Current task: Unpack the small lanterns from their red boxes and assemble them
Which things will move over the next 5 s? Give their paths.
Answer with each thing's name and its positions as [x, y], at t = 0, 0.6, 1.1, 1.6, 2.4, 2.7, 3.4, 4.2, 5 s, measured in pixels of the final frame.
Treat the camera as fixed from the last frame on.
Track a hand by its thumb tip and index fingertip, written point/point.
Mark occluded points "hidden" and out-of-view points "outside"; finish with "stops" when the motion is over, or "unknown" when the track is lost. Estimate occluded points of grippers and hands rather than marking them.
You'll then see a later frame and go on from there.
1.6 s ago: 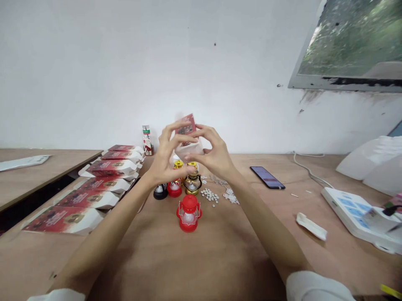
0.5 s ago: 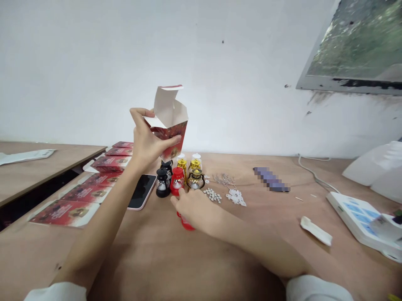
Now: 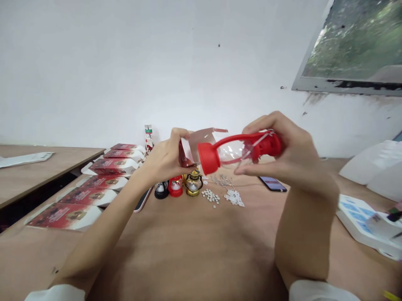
red printed cardboard box: [192, 150] [199, 156] [198, 167] [196, 169] [193, 164] [195, 166] [194, 172] [188, 151] [171, 150]
small red lantern: [237, 150] [205, 151] [201, 152] hidden hidden hidden hidden hidden hidden
left hand: [193, 167]/[191, 139] [204, 171]/[199, 143] [206, 167]/[206, 125] [204, 167]/[208, 150] [200, 160]/[190, 133] [200, 161]/[196, 138] [201, 167]/[201, 146] [195, 157]/[189, 127] [154, 131]/[155, 118]
right hand: [236, 172]/[249, 140] [202, 157]/[203, 144] [225, 138]/[214, 134] [206, 147]/[206, 115] [201, 154]/[191, 130] [209, 141]/[194, 128] [203, 149]/[197, 144] [188, 159]/[189, 127] [174, 154]/[174, 143]

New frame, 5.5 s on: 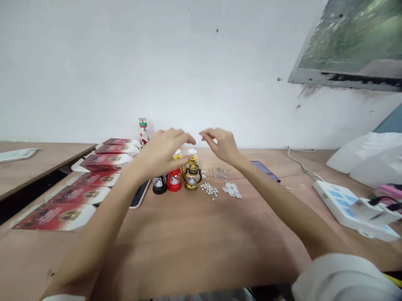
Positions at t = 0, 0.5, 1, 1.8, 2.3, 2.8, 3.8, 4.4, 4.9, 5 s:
small bronze lantern: [192, 176] [196, 177] [206, 197] [189, 200] [191, 202] [192, 203] [197, 210] [196, 206] [198, 212] [198, 212]
left hand: [190, 157]/[194, 148] [198, 176]/[200, 172] [206, 210]/[198, 194] [194, 204]/[197, 192] [191, 205]/[198, 193] [187, 207]/[197, 194] [186, 214]/[201, 200] [184, 213]/[200, 197] [189, 214]/[202, 202] [189, 214]/[202, 202]
right hand: [202, 135]/[197, 137] [215, 191]/[213, 182] [207, 216]/[221, 185] [215, 197]/[213, 199] [212, 196]/[212, 199] [212, 193]/[213, 197] [215, 204]/[211, 204] [215, 190]/[216, 191] stops

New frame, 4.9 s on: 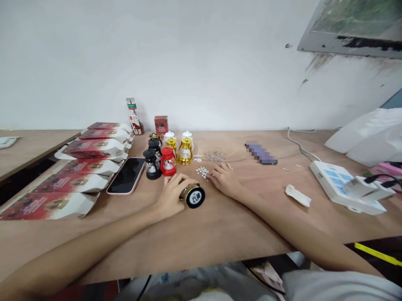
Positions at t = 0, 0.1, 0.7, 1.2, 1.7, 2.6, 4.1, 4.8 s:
small bronze lantern: [192, 196] [192, 196] [193, 196] [191, 193] [185, 184] [186, 186] [189, 192] [187, 190]
left hand: [183, 198]/[196, 186] [183, 198]/[196, 186] [181, 201]/[197, 187] [179, 198]/[194, 184] [184, 190]/[189, 177] [181, 192]/[190, 178] [183, 194]/[194, 183] [180, 195]/[192, 182]
right hand: [207, 174]/[209, 177] [208, 174]/[209, 176] [205, 204]/[197, 203] [210, 188]/[207, 188] [211, 194]/[209, 196] [210, 188]/[207, 191] [198, 209]/[192, 206] [198, 203]/[188, 200]

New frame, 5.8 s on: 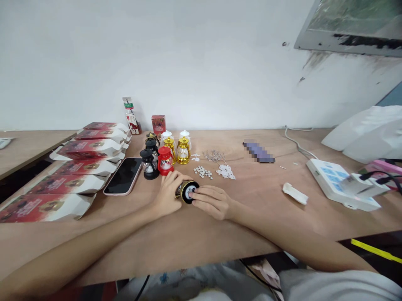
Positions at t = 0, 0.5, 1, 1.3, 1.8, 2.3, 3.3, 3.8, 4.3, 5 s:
small bronze lantern: [187, 191] [186, 190] [186, 190] [186, 190] [187, 192] [186, 192] [185, 182] [185, 182] [179, 179] [181, 180]
left hand: [176, 198]/[191, 183] [178, 195]/[190, 182] [178, 195]/[189, 182] [178, 196]/[190, 182] [178, 198]/[190, 184] [181, 194]/[188, 185] [190, 193]/[184, 178] [190, 194]/[188, 177] [184, 189]/[176, 174] [184, 191]/[177, 175]
right hand: [200, 205]/[193, 205] [221, 165]/[219, 162] unknown

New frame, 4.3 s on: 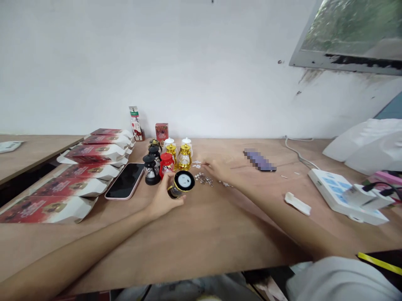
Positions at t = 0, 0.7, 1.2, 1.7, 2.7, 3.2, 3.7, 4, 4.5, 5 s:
left hand: [185, 196]/[178, 180] [185, 197]/[179, 181] [184, 195]/[176, 178] [182, 198]/[178, 180] [180, 196]/[177, 181] [182, 198]/[180, 182] [182, 198]/[180, 182] [181, 197]/[180, 182] [184, 198]/[181, 182] [191, 201]/[183, 184]
right hand: [203, 166]/[201, 168] [200, 167]/[197, 167] [200, 159]/[194, 159] [196, 186]/[189, 189] [198, 203]/[195, 185] [199, 202]/[195, 189] [199, 201]/[193, 191] [200, 201]/[192, 191] [202, 202]/[191, 195] [221, 170]/[219, 166]

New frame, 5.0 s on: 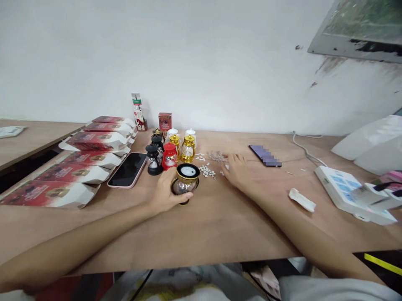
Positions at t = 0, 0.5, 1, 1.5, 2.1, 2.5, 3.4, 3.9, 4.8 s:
small bronze lantern: [185, 183] [186, 186] [187, 187] [179, 185] [171, 176] [172, 177] [175, 177] [176, 178] [181, 176]
left hand: [193, 192]/[185, 175] [192, 193]/[185, 182] [193, 194]/[185, 183] [187, 197]/[183, 179] [175, 175]/[171, 171] [173, 173]/[171, 169] [174, 172]/[175, 170] [176, 174]/[177, 171] [181, 183]/[173, 173]
right hand: [223, 163]/[222, 158] [224, 151]/[226, 155] [226, 135]/[226, 140] [198, 185]/[200, 179] [190, 203]/[191, 190] [195, 190]/[198, 176] [193, 191]/[192, 174] [194, 192]/[191, 175] [208, 179]/[201, 171]

